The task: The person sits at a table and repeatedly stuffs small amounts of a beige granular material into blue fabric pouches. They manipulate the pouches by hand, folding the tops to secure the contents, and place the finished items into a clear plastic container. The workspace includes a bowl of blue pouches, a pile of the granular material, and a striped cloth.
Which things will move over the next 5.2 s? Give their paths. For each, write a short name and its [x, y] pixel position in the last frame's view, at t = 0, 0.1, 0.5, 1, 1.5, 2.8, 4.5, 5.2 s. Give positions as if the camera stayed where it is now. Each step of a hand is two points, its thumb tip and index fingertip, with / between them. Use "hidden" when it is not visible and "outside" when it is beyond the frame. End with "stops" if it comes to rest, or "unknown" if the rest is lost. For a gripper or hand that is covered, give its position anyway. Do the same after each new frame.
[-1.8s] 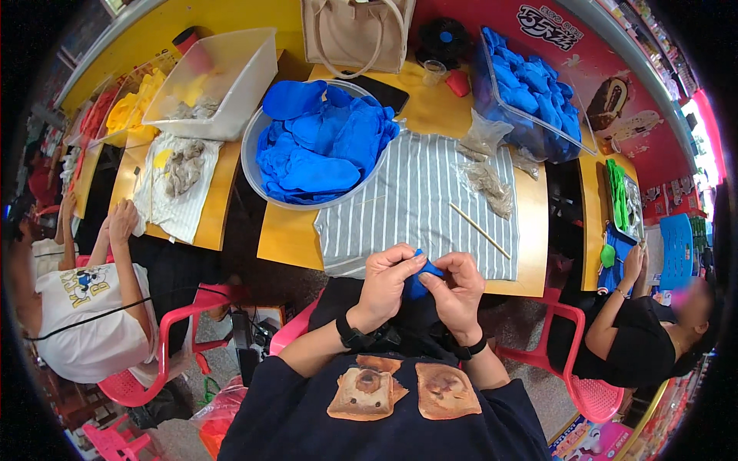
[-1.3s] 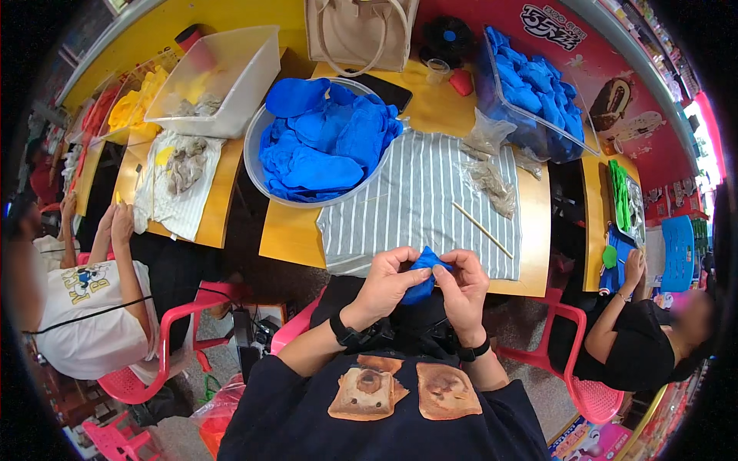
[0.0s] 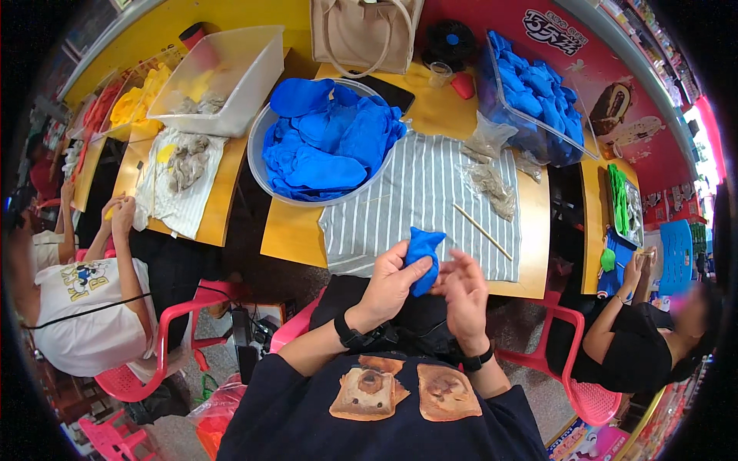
blue fabric pouch: [423, 258] [430, 263] [440, 280] [430, 327] [432, 288] [433, 304] [434, 280] [432, 271]
left hand: [430, 260]/[437, 251] [428, 259]/[438, 248] [388, 238]/[393, 218] [406, 263]/[413, 248] [424, 284]/[429, 278] [426, 303]/[427, 296] [421, 278]/[430, 267] [428, 267]/[432, 260]
right hand: [440, 278]/[448, 255] [430, 286]/[437, 259] [450, 302]/[455, 296] [443, 310]/[448, 305] [436, 302]/[443, 291] [441, 314]/[448, 307] [440, 299]/[443, 298] [435, 290]/[447, 273]

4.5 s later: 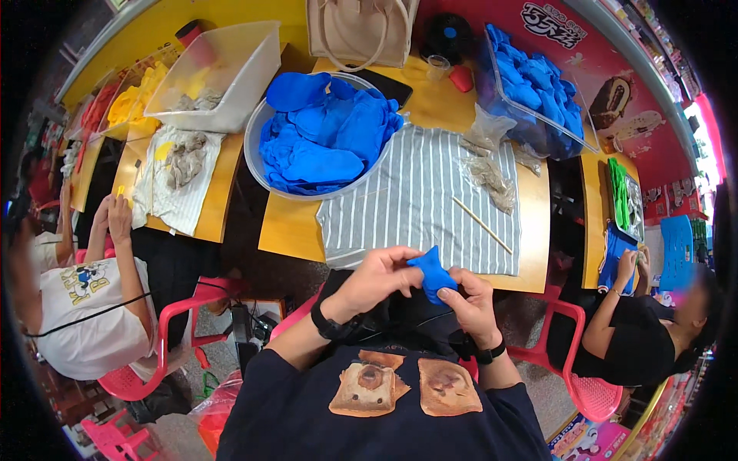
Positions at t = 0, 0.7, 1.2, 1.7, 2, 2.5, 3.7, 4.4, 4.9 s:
blue fabric pouch: [434, 274] [431, 265] [424, 266] [417, 267] [423, 268] [423, 299] [430, 283] [447, 262] hidden
left hand: [420, 272]/[429, 261] [426, 261]/[431, 254] [430, 267]/[430, 256] [428, 264]/[429, 258] [424, 252]/[428, 254] [405, 267]/[408, 273] [423, 280]/[426, 275] [412, 268]/[422, 254] [362, 259]/[371, 257]
right hand: [439, 293]/[442, 292] [434, 284]/[446, 267] [432, 278]/[439, 272] [435, 275]/[440, 274] [440, 273]/[444, 275] [446, 298]/[451, 302] [450, 281]/[447, 278] [469, 256]/[471, 258] [464, 86]/[459, 78]

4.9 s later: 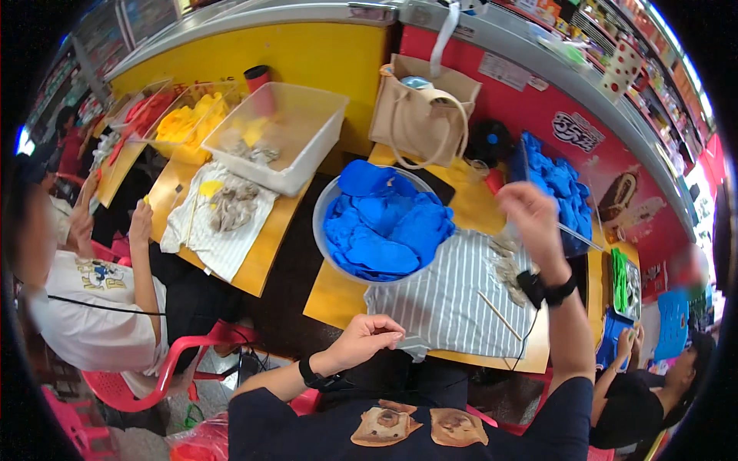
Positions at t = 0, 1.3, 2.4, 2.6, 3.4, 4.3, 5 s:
blue fabric pouch: [382, 254] [443, 326] [456, 324] [451, 328] [445, 338] [447, 337] [454, 356]
left hand: [399, 337]/[406, 336] [433, 329]/[433, 334] [450, 338]/[448, 339] [446, 338]/[443, 343] [446, 331]/[444, 331] [443, 335]/[445, 331] [450, 361]/[459, 359]
right hand: [505, 202]/[502, 194] [466, 334]/[460, 327] [446, 345]/[450, 345] [451, 346]/[452, 348] [450, 345]/[462, 337] [447, 352]/[453, 347] [453, 345]/[462, 342]

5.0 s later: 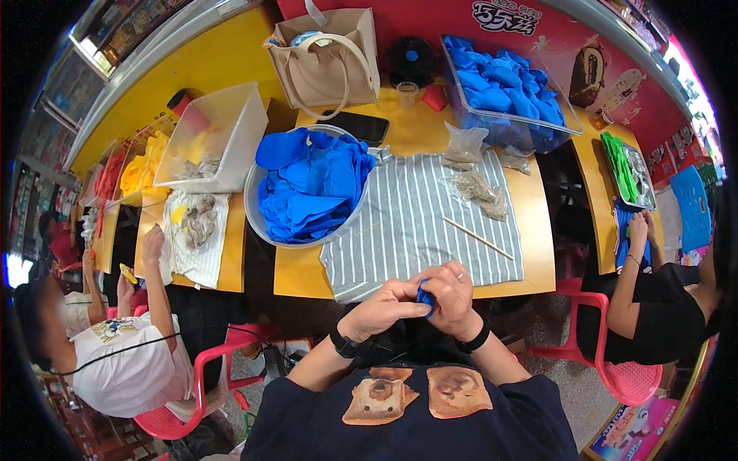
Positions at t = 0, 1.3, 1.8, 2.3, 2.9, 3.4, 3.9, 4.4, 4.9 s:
blue fabric pouch: [424, 298] [415, 295] [409, 298] [421, 301] [414, 296] [413, 288] [413, 280] [404, 271] [408, 279]
left hand: [425, 305]/[436, 300] [410, 291]/[416, 276] [413, 287]/[411, 281] [412, 309]/[415, 304] [406, 301]/[413, 286] [411, 287]/[408, 280] [405, 276]/[411, 265] [396, 263]/[398, 251] [404, 269]/[406, 261]
right hand: [421, 287]/[427, 282] [436, 280]/[437, 276] [432, 277]/[434, 275] [436, 275]/[438, 274] [425, 288]/[419, 279] [426, 288]/[425, 285] [428, 277]/[429, 270] [413, 292]/[413, 292] [409, 304]/[411, 310]

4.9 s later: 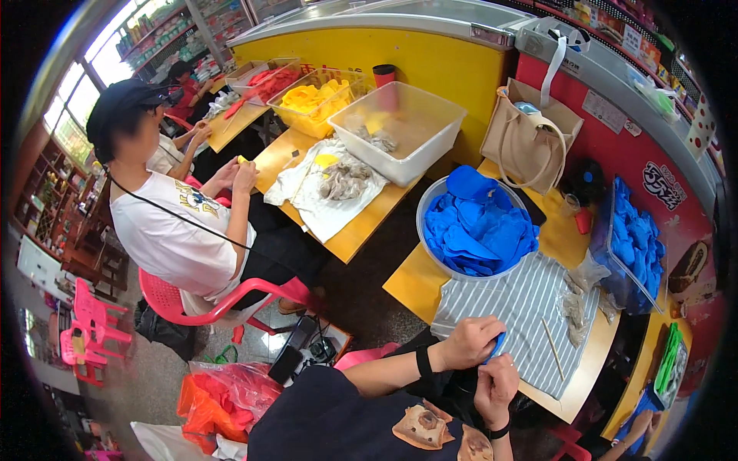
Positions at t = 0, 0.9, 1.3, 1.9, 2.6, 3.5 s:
blue fabric pouch: [497, 346] [503, 348] [504, 356] [508, 336] [511, 339] [511, 353]
thin wooden stick: [553, 349] [553, 349] [553, 349] [546, 347] [513, 366] [505, 374]
left hand: [496, 337]/[502, 332] [491, 338]/[505, 329] [496, 365]/[520, 339] [503, 325]/[512, 333] [503, 348]/[512, 339] [513, 353]/[503, 352]
right hand: [486, 365]/[486, 370] [517, 367]/[519, 365] [521, 368]/[521, 363] [550, 358]/[553, 352] [513, 368]/[513, 365] [512, 368]/[512, 365]

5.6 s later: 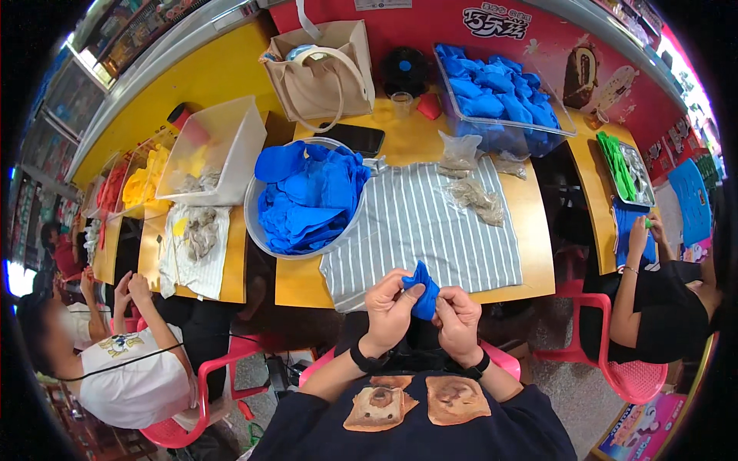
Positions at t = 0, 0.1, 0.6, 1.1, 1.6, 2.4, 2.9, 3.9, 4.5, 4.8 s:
blue fabric pouch: [422, 290] [422, 290] [421, 293] [422, 289] [425, 291] [414, 292] [408, 302] [420, 278] [420, 274] [415, 284]
thin wooden stick: hidden hidden hidden hidden hidden hidden [432, 309] [437, 293] [443, 292] [432, 294]
right hand: [436, 301]/[433, 299] [437, 299]/[434, 296] [435, 300]/[432, 298] [434, 298]/[431, 297] [440, 297]/[438, 296] [434, 304]/[429, 302] [434, 315]/[429, 310] [435, 297]/[432, 297] [451, 296]/[446, 295] [439, 298]/[436, 296]

